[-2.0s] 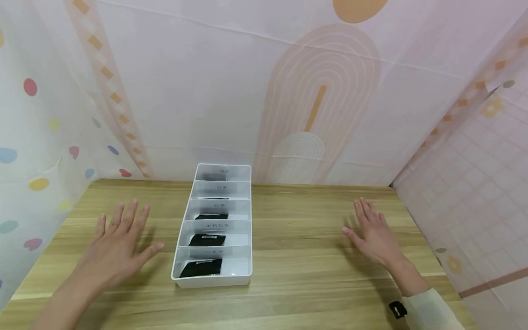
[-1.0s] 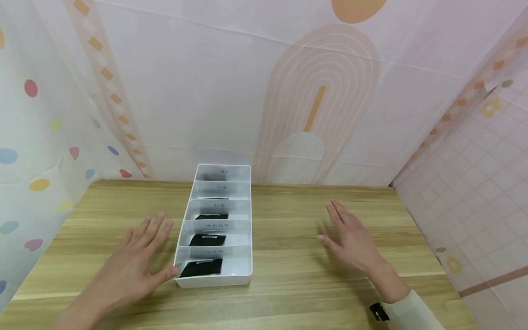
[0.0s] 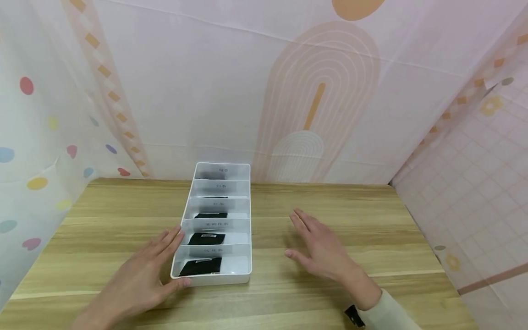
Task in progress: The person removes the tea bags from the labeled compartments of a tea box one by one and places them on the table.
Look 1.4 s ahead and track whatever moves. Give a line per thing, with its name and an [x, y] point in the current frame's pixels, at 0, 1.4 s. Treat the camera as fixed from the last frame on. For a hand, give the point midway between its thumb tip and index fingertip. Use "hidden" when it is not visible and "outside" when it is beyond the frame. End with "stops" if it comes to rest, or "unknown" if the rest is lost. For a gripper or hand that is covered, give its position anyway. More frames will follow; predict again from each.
right hand: [275, 230] [213, 263]

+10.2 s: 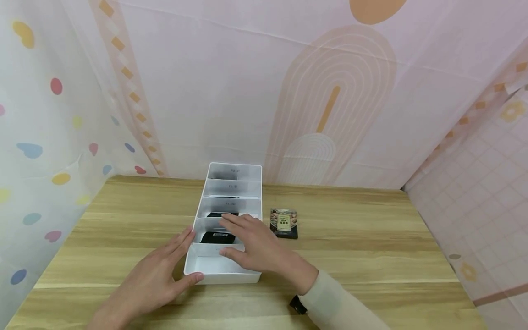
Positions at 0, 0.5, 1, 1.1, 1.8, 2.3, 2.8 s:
black tea bag with teal label: [218, 237] [218, 237] [218, 237] [216, 238] [219, 240] [217, 240] [225, 230]
right hand: [208, 234] [204, 239] [206, 244] [206, 245] [207, 246] [209, 239] [217, 226]

